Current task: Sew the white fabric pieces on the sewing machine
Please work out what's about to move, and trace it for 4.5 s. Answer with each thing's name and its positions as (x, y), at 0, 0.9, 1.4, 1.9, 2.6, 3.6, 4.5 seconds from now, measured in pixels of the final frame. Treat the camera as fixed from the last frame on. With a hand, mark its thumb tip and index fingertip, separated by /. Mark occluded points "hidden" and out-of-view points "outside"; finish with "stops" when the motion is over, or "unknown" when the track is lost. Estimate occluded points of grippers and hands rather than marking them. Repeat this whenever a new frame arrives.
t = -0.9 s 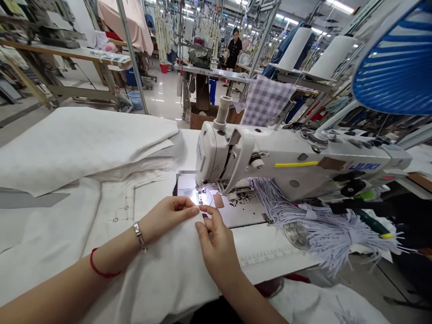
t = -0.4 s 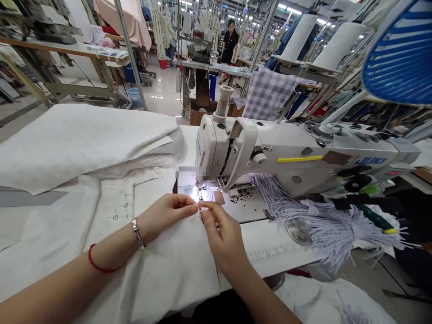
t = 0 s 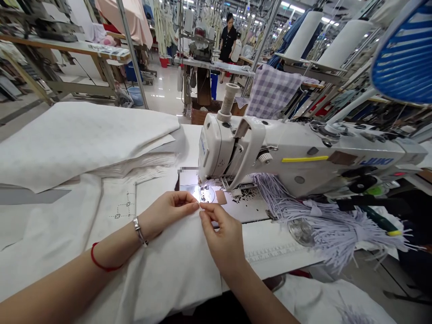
white fabric piece: (179, 261) (185, 256) (183, 258) (184, 255) (186, 251) (180, 247) (182, 252)
left hand: (205, 207)/(199, 211) (202, 201)/(199, 205) (198, 223)/(206, 208) (200, 222)/(204, 206) (200, 220)/(205, 203) (196, 223)/(203, 200) (196, 219)/(205, 205)
right hand: (205, 213)/(199, 207) (210, 214)/(203, 211) (209, 223)/(201, 211) (208, 225)/(204, 206) (209, 220)/(204, 202) (209, 199)/(210, 202) (204, 206)/(209, 215)

